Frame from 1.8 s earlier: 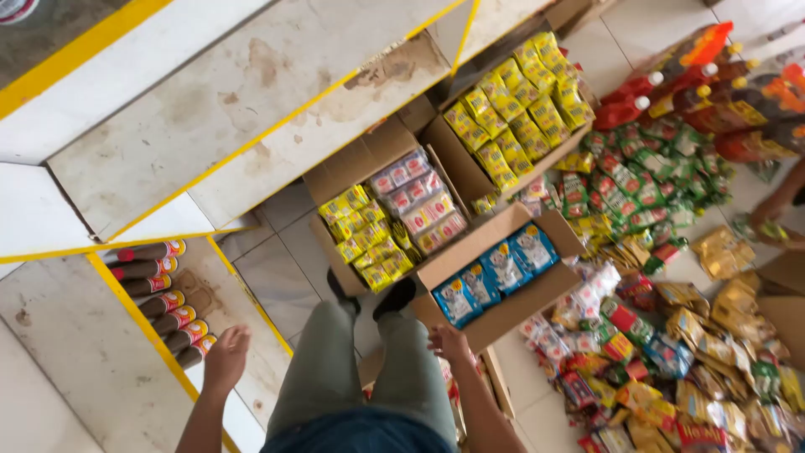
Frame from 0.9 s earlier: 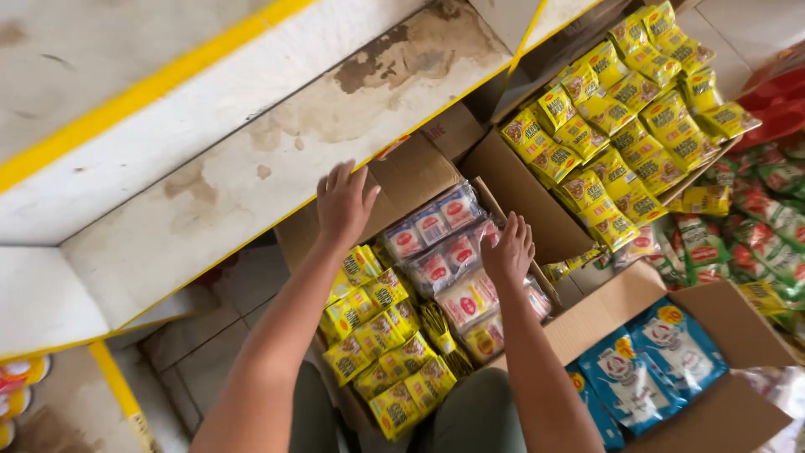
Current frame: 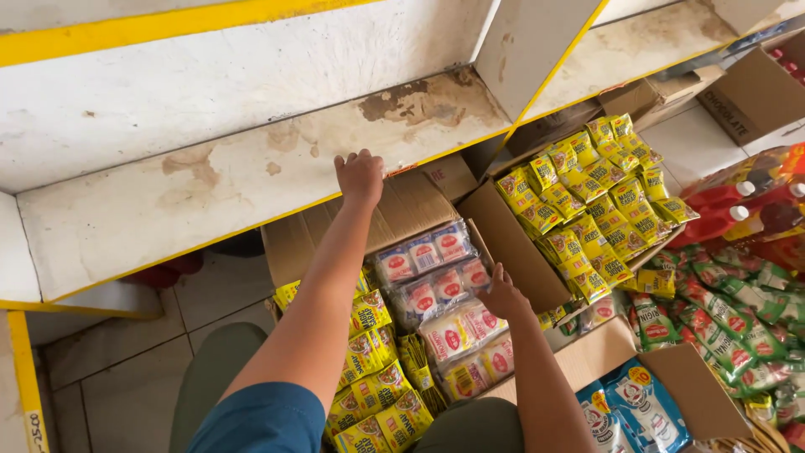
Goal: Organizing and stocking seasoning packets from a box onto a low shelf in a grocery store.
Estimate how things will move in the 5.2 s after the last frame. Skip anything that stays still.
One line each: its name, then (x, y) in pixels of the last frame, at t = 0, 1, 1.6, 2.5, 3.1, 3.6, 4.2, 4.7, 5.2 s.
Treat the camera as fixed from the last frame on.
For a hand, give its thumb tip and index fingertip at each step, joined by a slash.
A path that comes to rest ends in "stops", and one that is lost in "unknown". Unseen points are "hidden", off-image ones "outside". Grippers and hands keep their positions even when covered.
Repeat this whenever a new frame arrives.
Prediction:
cardboard box of yellow and white seasoning packets: (402, 327) (406, 325) (399, 339) (417, 368) (403, 378) (384, 381) (408, 394) (365, 406) (328, 382)
left hand: (374, 171)/(377, 173) (324, 275)/(310, 247) (325, 284)/(314, 270) (320, 320)/(317, 310) (289, 354)/(296, 345) (278, 441)/(246, 432) outside/(282, 451) outside (191, 393)/(188, 388)
right hand: (478, 291)/(503, 261) (492, 294)/(515, 261) (491, 291)/(502, 267) (418, 256)/(402, 241) (403, 287)/(401, 287) (459, 271)/(466, 247) (523, 337)/(535, 333) (459, 337)/(464, 329) (442, 358)/(447, 356)

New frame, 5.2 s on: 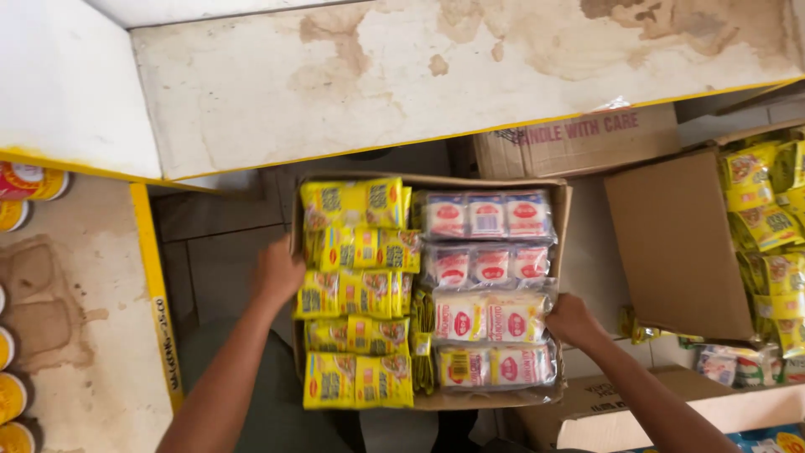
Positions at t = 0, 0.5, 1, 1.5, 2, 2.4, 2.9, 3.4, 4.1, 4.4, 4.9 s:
cardboard box of yellow and white seasoning packets: (428, 292) (433, 282) (413, 295) (399, 294) (352, 303) (360, 284) (340, 295) (343, 285) (347, 280) (367, 295) (352, 289)
left hand: (300, 254)/(296, 247) (306, 231)/(298, 224) (274, 352)/(271, 324) (267, 375)/(265, 375) (239, 375)/(235, 375) (225, 347)/(223, 339) (228, 389)/(232, 381) (239, 371)/(241, 364) (234, 356)/(217, 335) (222, 317)/(223, 279) (204, 331)/(212, 275)
right hand: (544, 310)/(547, 309) (552, 318)/(554, 324) (535, 321)/(531, 319) (531, 295)/(525, 284) (474, 293)/(482, 276) (467, 299)/(466, 288) (485, 279)/(485, 266) (503, 250)/(502, 235) (498, 268)/(509, 264) (499, 283)/(509, 278) (497, 284)/(507, 287)

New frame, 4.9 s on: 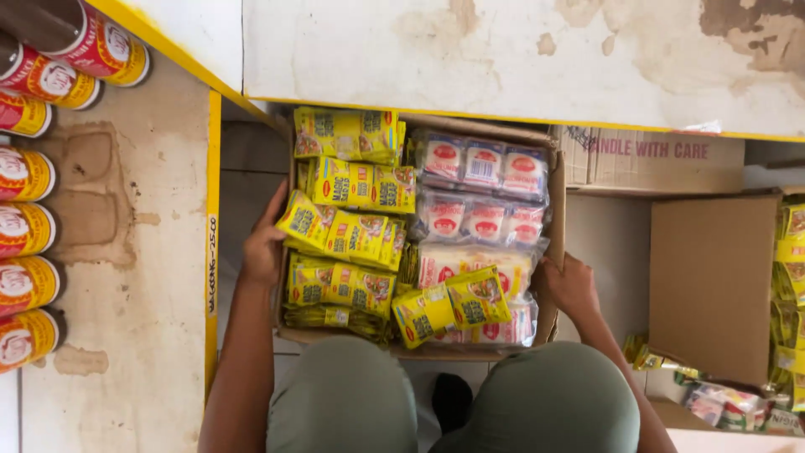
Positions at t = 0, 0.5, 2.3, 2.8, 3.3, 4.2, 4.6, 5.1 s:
cardboard box of yellow and white seasoning packets: (415, 229) (402, 243) hidden hidden (359, 178) (373, 218) (384, 212) (387, 208)
cardboard box of blue milk packets: (717, 440) (717, 440) outside outside outside outside stops
bundle of yellow Magic Sarap sachets: (648, 355) (648, 355) (648, 355) (648, 355) (648, 355) (656, 375) (633, 349) (655, 374)
left hand: (278, 232)/(290, 185) (280, 264)/(278, 250) unknown
right hand: (546, 258)/(551, 264) (536, 257)/(538, 254) (574, 371)/(589, 369) (588, 435)/(602, 444) (615, 381)/(622, 396) (654, 356)/(629, 361) (642, 409)/(619, 401) (670, 365)/(657, 352)

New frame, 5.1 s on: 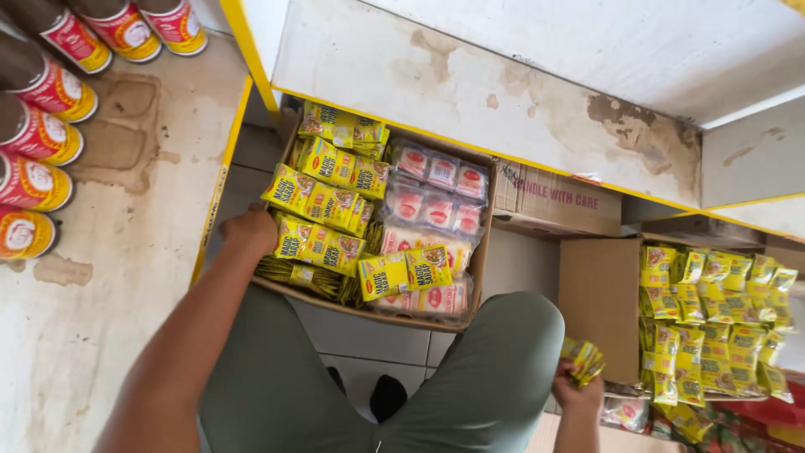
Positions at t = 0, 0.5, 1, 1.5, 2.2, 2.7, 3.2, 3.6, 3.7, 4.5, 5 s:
cardboard box of yellow and white seasoning packets: (377, 216) (378, 213) (381, 207) (388, 201) (371, 240) (356, 247) stops
bundle of yellow Magic Sarap sachets: (405, 272) (405, 272) (405, 272) (405, 272) (388, 283) (384, 271) (346, 234) (344, 216) (340, 210) (358, 182) (345, 156)
bundle of yellow Magic Sarap sachets: (582, 360) (458, 214) (416, 210) stops
left hand: (265, 226)/(253, 212) (256, 217)/(249, 214) (257, 212)/(249, 208) (258, 213)/(250, 198) (242, 214)/(241, 212) (336, 268)/(324, 260) (361, 225)/(343, 220) (340, 226)/(311, 202) (337, 229)/(304, 200) (350, 221)/(327, 158) (332, 194)/(317, 167)
right hand: (593, 358)/(583, 347) (495, 249)/(499, 234) (471, 203)/(483, 189) (465, 250)/(472, 236) (390, 285)/(381, 252) (390, 262)/(380, 244) (373, 222)/(357, 205) (361, 217)/(347, 188) (355, 215)/(341, 188) (370, 174)/(358, 162) (361, 142)/(348, 137)

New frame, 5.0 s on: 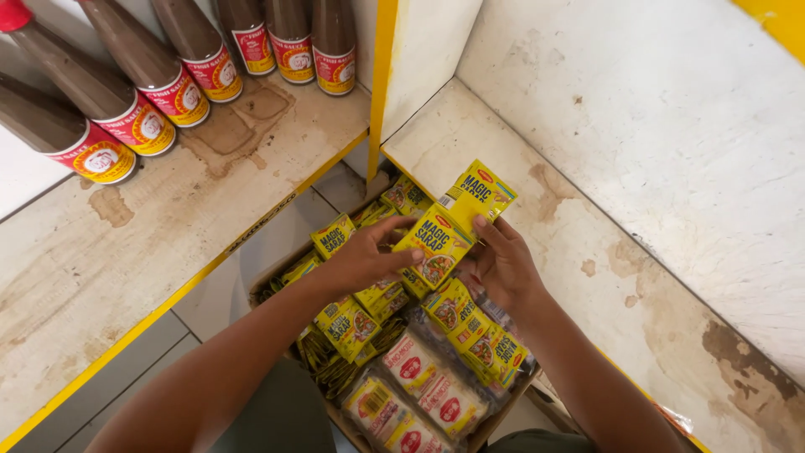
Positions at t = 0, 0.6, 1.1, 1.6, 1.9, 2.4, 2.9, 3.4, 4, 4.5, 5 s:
bundle of yellow Magic Sarap sachets: (454, 224) (455, 111) (444, 88) (452, 89) (458, 86) (462, 89) (458, 143) stops
bundle of yellow Magic Sarap sachets: (475, 332) (475, 332) (475, 332) (475, 332) (475, 332) (475, 332) (475, 332) (475, 332) (492, 329) (490, 334) (488, 338)
left hand: (421, 253)/(419, 220) (426, 136)/(406, 124) (434, 135)/(399, 108) (441, 157)/(426, 106) (451, 178)/(454, 130) (450, 182)/(449, 137) (463, 251)/(459, 231) (451, 304)/(447, 286) (464, 299)/(458, 287) (460, 309)/(452, 303) (466, 321)/(460, 309)
right hand: (480, 217)/(466, 208) (473, 116)/(499, 103) (458, 96)/(484, 84) (470, 102)/(497, 84) (472, 120)/(479, 99) (469, 116)/(464, 103) (529, 235)/(503, 215) (524, 327)/(518, 309) (531, 374)/(520, 388) (527, 373)/(512, 372) (531, 369)/(514, 365)

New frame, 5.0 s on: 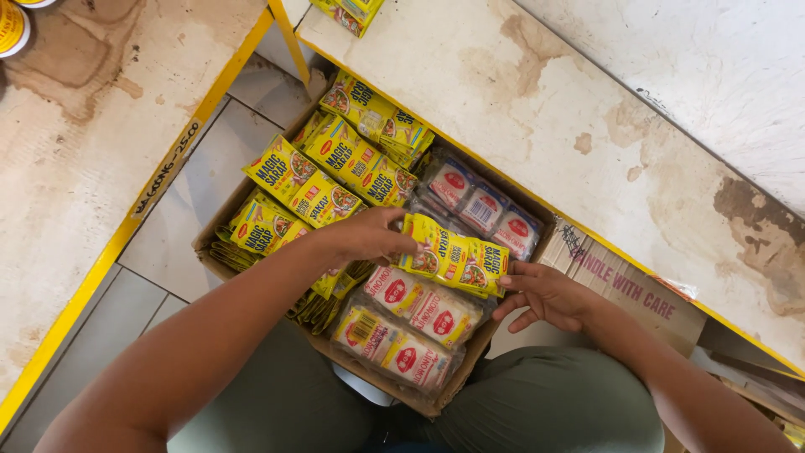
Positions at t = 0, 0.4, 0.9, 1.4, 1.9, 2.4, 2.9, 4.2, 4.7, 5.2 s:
bundle of yellow Magic Sarap sachets: (454, 255) (463, 265) (477, 267) (474, 225) (438, 32) outside outside (413, 17) stops
left hand: (424, 247)/(420, 229) (442, 264)/(439, 253) (441, 266)/(464, 233) (408, 246)/(430, 219) (393, 82)/(387, 79) (380, 25)/(355, 19) (382, 14)/(351, 13) (272, 209)/(251, 198) (265, 232)/(247, 203) (268, 239)/(261, 214)
right hand: (504, 279)/(488, 275) (510, 276)/(484, 275) (526, 270)/(497, 255) (529, 198)/(510, 190) outside outside outside (387, 241)/(373, 229) (358, 283)/(345, 277) (355, 281)/(349, 284)

